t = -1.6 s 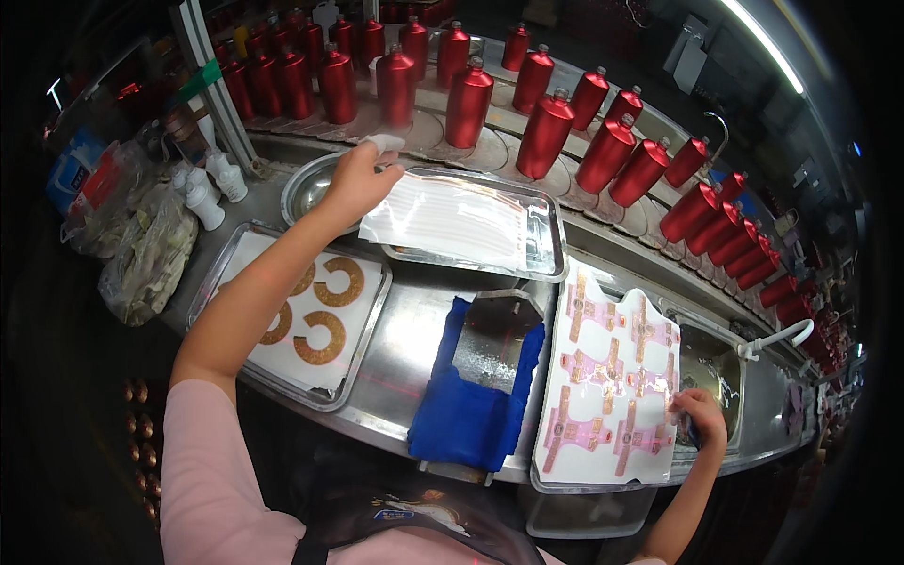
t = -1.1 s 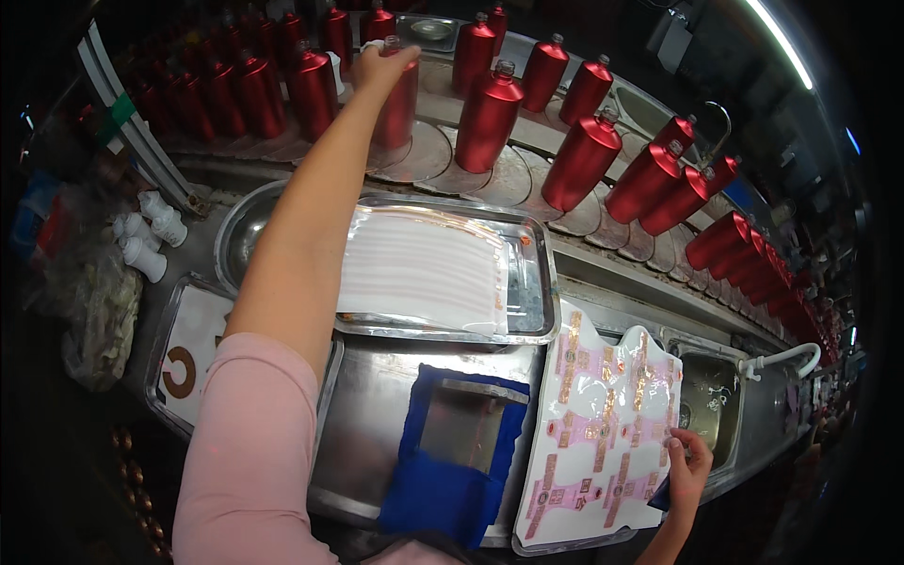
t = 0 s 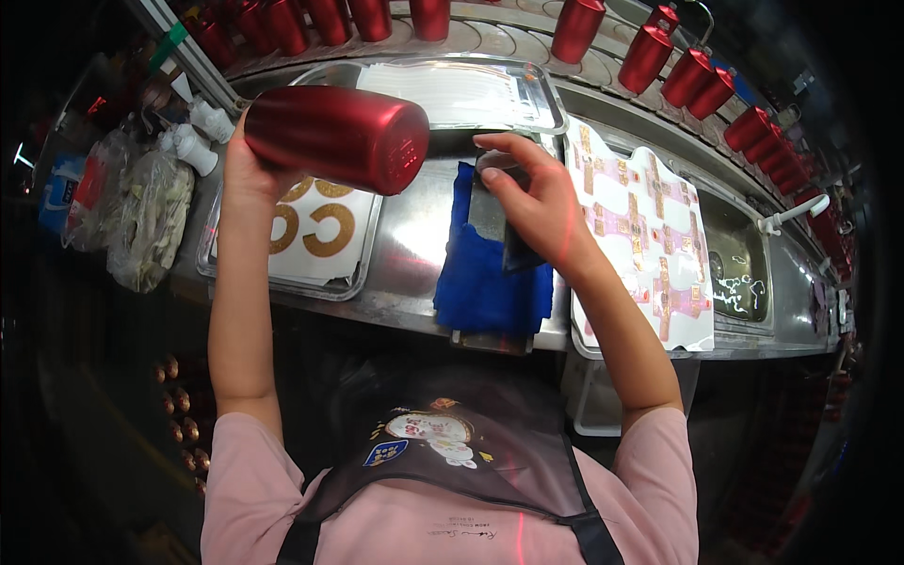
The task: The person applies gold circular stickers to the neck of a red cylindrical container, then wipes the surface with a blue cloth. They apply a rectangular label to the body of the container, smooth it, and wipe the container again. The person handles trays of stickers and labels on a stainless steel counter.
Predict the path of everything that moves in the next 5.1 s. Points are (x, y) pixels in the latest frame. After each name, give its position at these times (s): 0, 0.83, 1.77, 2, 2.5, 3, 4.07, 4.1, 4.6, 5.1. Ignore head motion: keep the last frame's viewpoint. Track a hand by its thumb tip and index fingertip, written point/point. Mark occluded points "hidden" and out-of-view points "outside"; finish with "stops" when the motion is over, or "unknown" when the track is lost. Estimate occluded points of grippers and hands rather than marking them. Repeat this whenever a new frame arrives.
red metallic bottle: (336, 137) (391, 200) (370, 174) stops
white translucent cover sheet: (441, 95) (441, 95) (449, 80) (458, 79) (612, 45) (744, 346) hidden hidden hidden hidden
sheet of gold strip decals: hidden hidden hidden (373, 99) (419, 88) (419, 88) (415, 83) stops
small dark blue squeegee: (518, 243) hidden (414, 118) (427, 111) (669, 126) (777, 377) hidden hidden hidden hidden
left hand: (262, 99)/(288, 89) (338, 158)/(332, 136) (363, 115)/(352, 92) (359, 115)/(350, 97) (311, 130)/(302, 122) (248, 152)/(256, 151) (343, 74)/(337, 77) (343, 74)/(337, 77) (338, 86)/(334, 78) (336, 90)/(331, 80)
right hand: (489, 175)/(483, 136) (438, 251)/(454, 177) (359, 109)/(378, 98) (389, 89)/(399, 91) (681, 59)/(677, 61) (803, 359)/(797, 356) (748, 317)/(753, 306) (748, 313)/(753, 303) (743, 298)/(749, 288) (740, 304)/(747, 291)

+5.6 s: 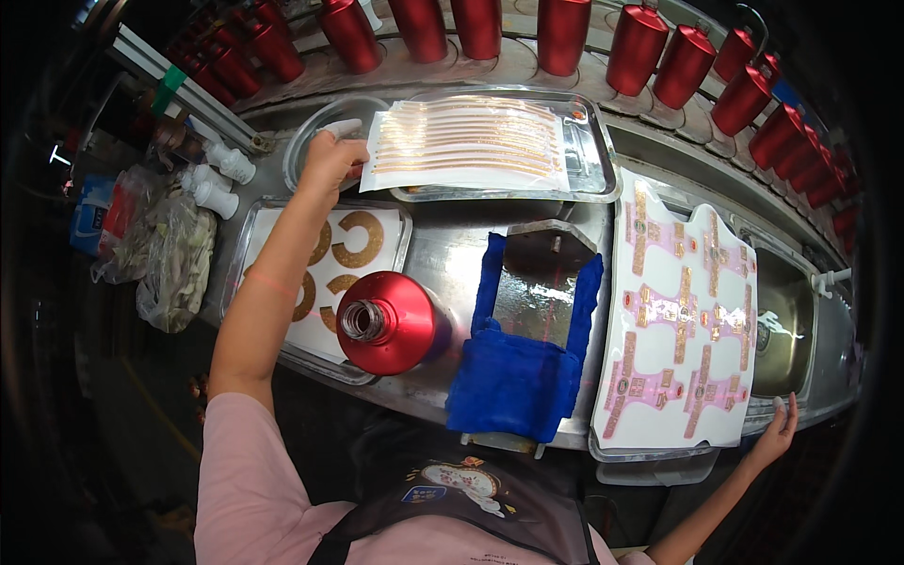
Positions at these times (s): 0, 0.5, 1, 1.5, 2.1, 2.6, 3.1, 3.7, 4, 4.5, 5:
sheet of gold strip decals: (468, 144) (466, 144) (465, 143) (434, 146) (459, 116) (462, 112) (465, 112) (452, 110) (456, 114) (455, 114) (434, 144)
small dark blue squeegee: hidden hidden (750, 395) (531, 201) (481, 201) (473, 198) (475, 200) (487, 192) (490, 201) (480, 199) (497, 188)
right hand: (784, 408)/(795, 394) (781, 409)/(789, 395) (786, 330)/(795, 305) (477, 134)/(437, 122) (433, 158)/(397, 154) (427, 159)/(388, 154) (440, 186)/(404, 161) (445, 152)/(407, 144) (443, 173)/(416, 161) (436, 171)/(402, 158) (458, 142)/(416, 130)

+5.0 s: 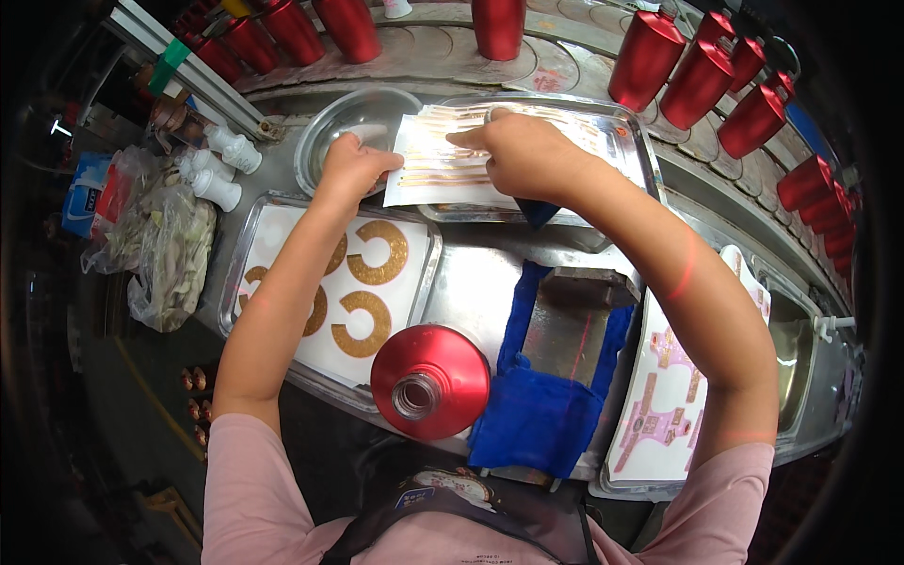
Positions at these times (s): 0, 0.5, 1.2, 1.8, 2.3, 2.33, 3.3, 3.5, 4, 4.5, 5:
sheet of gold strip decals: (473, 155) (493, 158) stops
small dark blue squeegee: (537, 212) (604, 223) (640, 253) (690, 288) (715, 391) (713, 395) (699, 443) (698, 439) (706, 433) (719, 441) (721, 444)
left hand: (403, 157)/(384, 145) (391, 160)/(375, 148) (393, 166)/(374, 152) (326, 187)/(315, 167) (268, 325)/(269, 291) (266, 329)/(271, 293) (275, 399)/(283, 367) (301, 376)/(301, 362) (315, 368)/(314, 354) (320, 364)/(323, 347) (301, 397)/(326, 382)
right hand: (500, 157)/(453, 137) (574, 155)/(523, 116) (622, 190)/(580, 137) (672, 222)/(655, 165) (721, 329)/(728, 274) (720, 334)/(727, 279) (709, 393)/(727, 344) (707, 389)/(722, 341) (712, 379)/(725, 331) (723, 386)/(737, 339) (728, 385)/(742, 333)

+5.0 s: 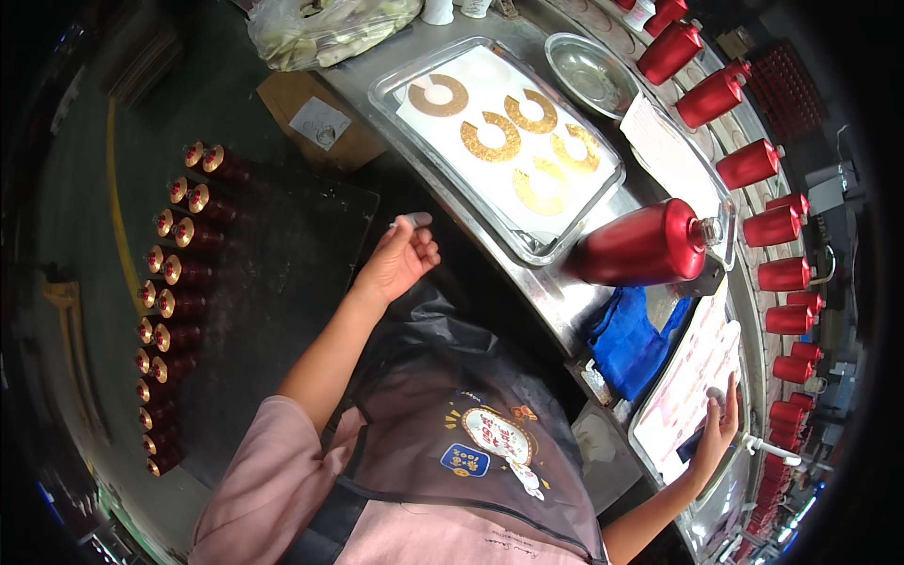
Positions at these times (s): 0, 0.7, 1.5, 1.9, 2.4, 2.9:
small dark blue squeegee: (689, 448) (676, 452) (665, 464) (661, 465) (659, 464) (655, 440)
left hand: (400, 216)/(426, 219) (424, 291)/(462, 278) (440, 306)/(522, 289) (430, 331)/(534, 318) (461, 336)/(521, 318) (551, 305)/(568, 285)
right hand: (712, 403)/(733, 374) (699, 414)/(720, 388) (689, 426)/(711, 403) (689, 427)/(709, 406) (685, 427)/(707, 405) (679, 396)/(707, 366)

